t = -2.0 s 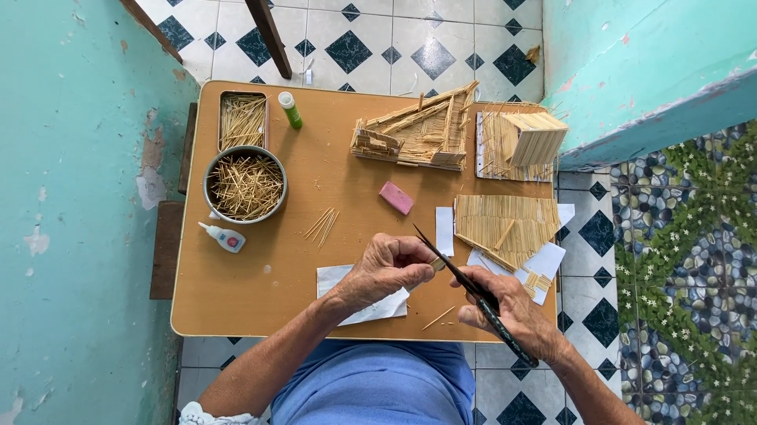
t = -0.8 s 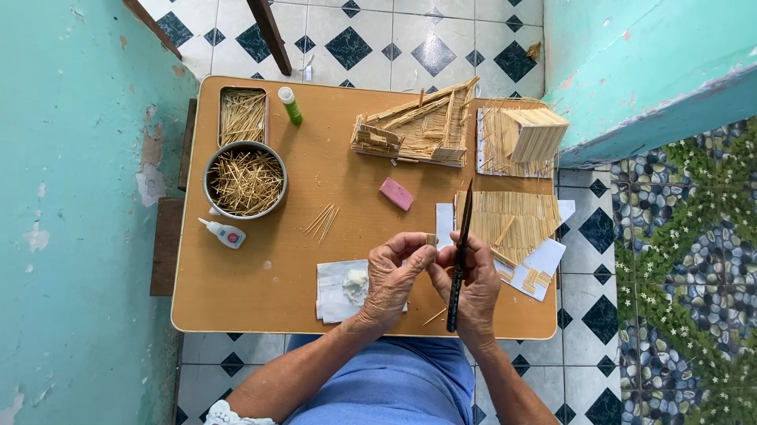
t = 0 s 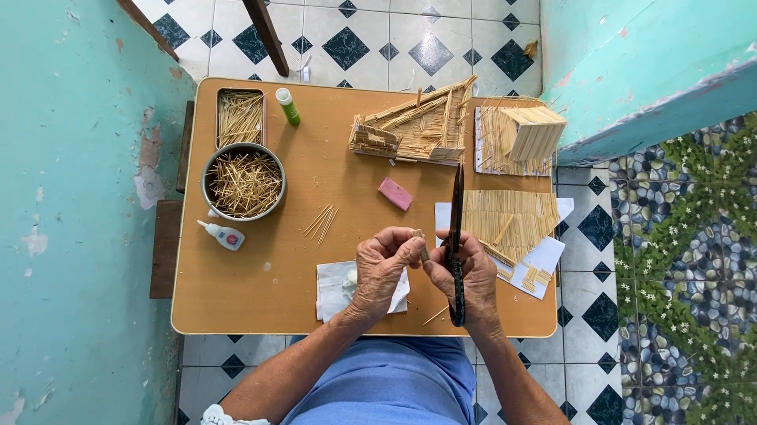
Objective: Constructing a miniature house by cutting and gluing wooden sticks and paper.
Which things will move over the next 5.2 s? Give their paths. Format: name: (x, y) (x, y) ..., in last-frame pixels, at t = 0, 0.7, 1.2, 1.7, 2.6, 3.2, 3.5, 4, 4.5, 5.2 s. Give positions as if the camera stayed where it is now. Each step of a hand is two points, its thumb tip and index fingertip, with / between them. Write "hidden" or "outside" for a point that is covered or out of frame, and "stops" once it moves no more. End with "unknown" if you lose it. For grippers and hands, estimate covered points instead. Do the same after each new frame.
black scissors: (455, 246) (457, 267) (450, 280) (447, 277) (449, 248) (452, 249) (453, 250) (455, 252) (457, 255) (454, 261)
small narrow strip of glued sticks: (422, 246) (405, 234) (407, 228) (408, 228) (409, 194) (414, 195) (415, 195) (417, 199) (421, 203) (425, 211)
left hand: (426, 237)/(422, 236) (414, 237)/(413, 239) (413, 235)/(415, 239) (414, 236)/(411, 239) (418, 200)/(412, 202) (423, 199)/(418, 205) (426, 200)/(420, 206) (426, 203)/(420, 207) (430, 205)/(425, 211) (433, 215)/(427, 219)
right hand: (423, 261)/(438, 234) (438, 287)/(443, 249) (436, 311)/(442, 266) (433, 308)/(436, 263) (431, 271)/(431, 241) (435, 267)/(436, 244) (436, 267)/(439, 246) (437, 273)/(440, 245) (440, 278)/(444, 252) (436, 277)/(441, 255)

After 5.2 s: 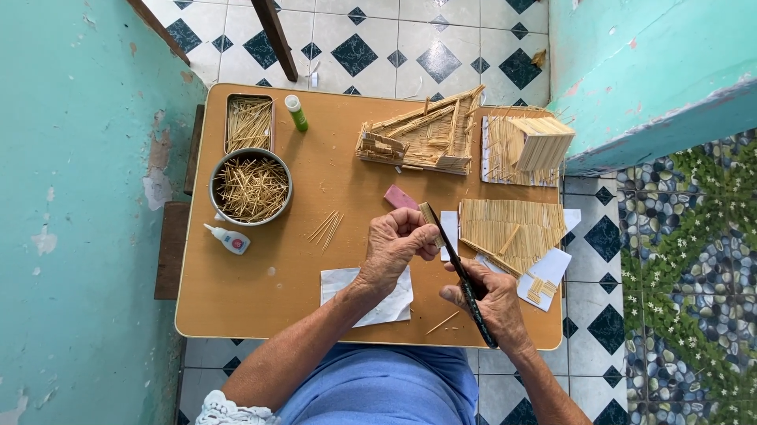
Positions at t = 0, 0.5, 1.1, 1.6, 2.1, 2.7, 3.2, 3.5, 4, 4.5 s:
black scissors: (459, 272) (456, 278) (463, 272) (453, 272) (384, 224) (363, 199) (358, 191) stops
small narrow strip of glued sticks: (431, 221) (431, 224) (433, 255) (356, 233) (314, 230) (318, 235) (318, 236) (322, 236) (328, 236) (341, 233)
left hand: (439, 225)/(433, 228) (438, 232)/(430, 237) (440, 261)/(429, 264) (362, 238)/(357, 240) (324, 230)/(317, 233) (325, 236)/(319, 239) (328, 236)/(322, 240) (330, 237)/(324, 239) (337, 237)/(331, 239) (351, 235)/(346, 238)
right hand: (440, 287)/(446, 265) (437, 295)/(440, 276) (446, 287)/(448, 272) (453, 305)/(461, 260) (384, 247)/(402, 214) (365, 227)/(378, 192) (357, 224)/(370, 182) (357, 224)/(371, 186) (356, 223)/(373, 187) (391, 229)/(397, 230)

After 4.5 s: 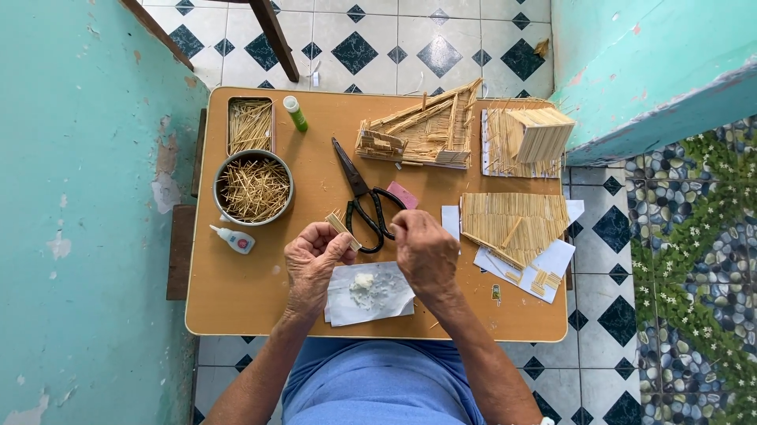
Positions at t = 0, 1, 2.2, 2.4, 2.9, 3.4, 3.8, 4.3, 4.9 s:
small narrow strip of glued sticks: (342, 230) (369, 229) (358, 227) (359, 228) (364, 230) (356, 230) (354, 230) (362, 223) (397, 203)
left hand: (352, 232)/(347, 235) (378, 231)/(372, 231) (366, 229)/(362, 233) (367, 228)/(363, 232) (372, 231)/(367, 233) (364, 232)/(360, 236) (360, 231)/(357, 235) (368, 227)/(363, 232) (403, 206)/(397, 209)
right hand: (392, 225)/(397, 226) (481, 256)/(485, 257) (405, 192)/(399, 181) (402, 188)/(398, 182) (419, 192)/(408, 175) (405, 187)/(395, 176) (411, 182)/(403, 174) (508, 268)/(495, 254) (527, 274)/(531, 263)

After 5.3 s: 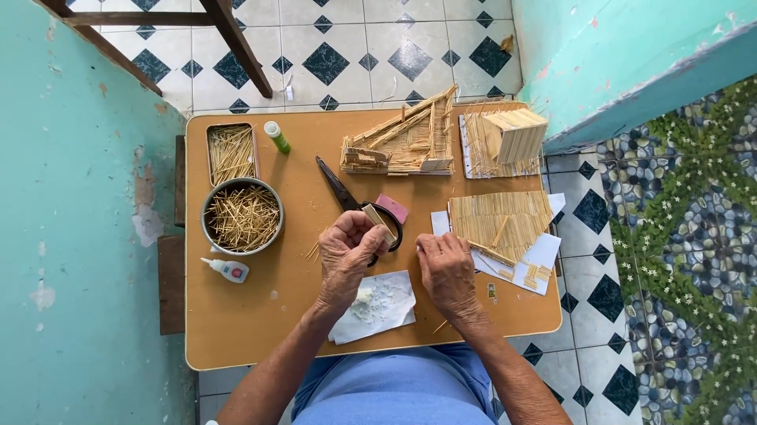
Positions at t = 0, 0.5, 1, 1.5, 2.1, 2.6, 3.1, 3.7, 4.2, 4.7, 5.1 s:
small narrow strip of glued sticks: (378, 223) (383, 225) (378, 227) (390, 228) (371, 240) (322, 249) (321, 254) (313, 266) (297, 285) (329, 303) (330, 290)
white paper strip: (440, 223) (440, 223) (440, 223) (440, 223) (434, 243) (428, 254) (430, 268) (427, 276) (418, 288) (403, 274) (404, 292)
left hand: (388, 224)/(382, 226) (394, 226)/(388, 227) (387, 226)/(381, 231) (395, 233)/(390, 236) (381, 239)/(376, 242) (332, 248)/(327, 252) (333, 252)/(327, 256) (322, 264)/(316, 268) (307, 285)/(303, 289) (338, 306)/(329, 310) (338, 299)/(330, 302)
right hand: (421, 250)/(419, 246) (418, 254)/(418, 247) (482, 253)/(479, 244) (630, 252)/(623, 248) (448, 233)/(431, 208) (446, 227)/(448, 224) (440, 251)/(440, 235) (450, 266)/(441, 244) (456, 262)/(460, 261) (439, 258)/(440, 258) (420, 277)/(419, 275)

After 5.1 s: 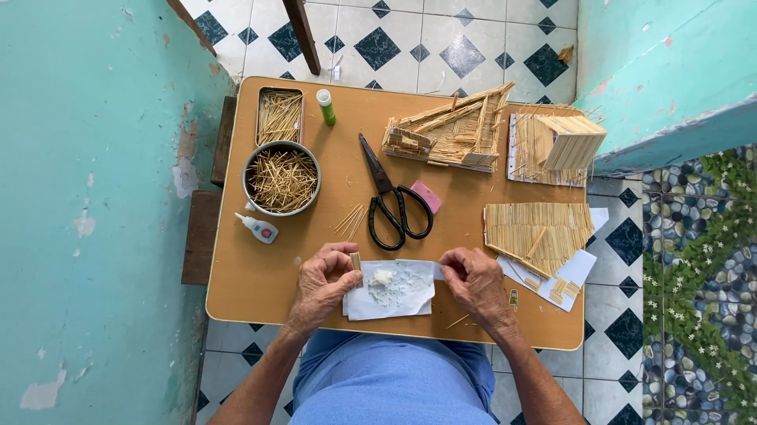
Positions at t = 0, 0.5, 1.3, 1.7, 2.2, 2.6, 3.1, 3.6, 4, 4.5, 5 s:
small narrow strip of glued sticks: (356, 264) (349, 262) (349, 266) (346, 266) (333, 293) (360, 311) (383, 316) (428, 318) (430, 312) (420, 313) (417, 315)
white paper strip: (438, 272) (432, 274) (433, 266) (456, 257) (381, 291) (377, 310) (412, 312) (474, 292) (474, 303) (460, 303) (455, 307)
white paper with glue blob: (389, 288) (389, 288) (389, 288) (389, 288) (389, 288) (389, 288) (389, 288) (389, 288) (389, 288) (383, 273) (384, 273)
left hand: (362, 275)/(354, 276) (356, 269)/(349, 271) (358, 272)/(351, 274) (359, 270)/(352, 273) (342, 300)/(329, 303) (365, 316)/(358, 321) (388, 324)/(380, 326) (428, 331)/(424, 329) (430, 320)/(428, 319) (423, 322)/(418, 321) (422, 325)/(414, 325)
right hand: (445, 269)/(445, 266) (437, 270)/(436, 273) (461, 264)/(457, 265) (485, 266)/(484, 267) (407, 305)/(408, 295) (401, 311)/(401, 307) (438, 306)/(438, 301) (497, 300)/(498, 297) (497, 311)/(499, 305) (479, 315)/(484, 306) (477, 311)/(480, 309)

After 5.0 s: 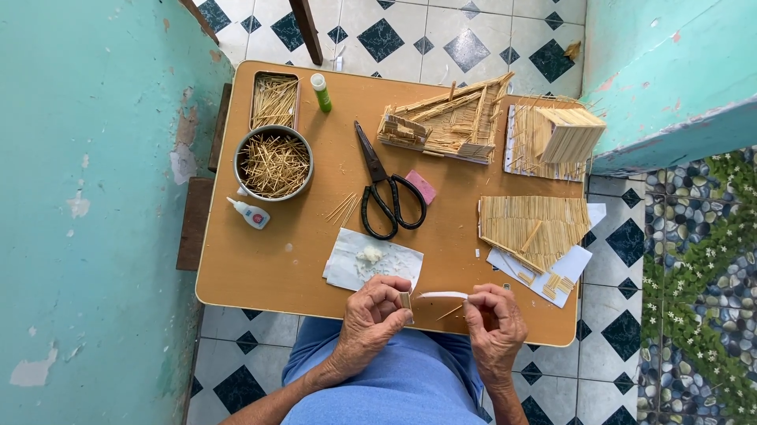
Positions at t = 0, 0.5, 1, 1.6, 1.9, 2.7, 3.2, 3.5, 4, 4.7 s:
white paper strip: (442, 295) (442, 286) (433, 304) (422, 300) stops
large flat panel of glued sticks: (532, 229) (532, 229) (532, 229) (532, 229) (532, 229) (532, 229) (534, 229) (534, 240) (532, 253) (522, 225)
white paper sheet with small stick pieces: (558, 275) (558, 275) (558, 275) (558, 275) (558, 275) (558, 275) (558, 275) (558, 275) (557, 291) (559, 252)
left hand: (410, 314)/(402, 313) (410, 313)/(402, 312) (410, 312)/(405, 309) (415, 311)/(408, 308) (420, 305)/(413, 303) stops
right hand: (467, 302)/(470, 300) (467, 295)/(469, 290) (454, 306)/(458, 298) (429, 295)/(427, 288) (426, 294)/(429, 287) (604, 226)/(626, 224) (587, 218)/(608, 204) (594, 236)/(605, 222) (583, 258)/(597, 248) (576, 214)/(596, 196)

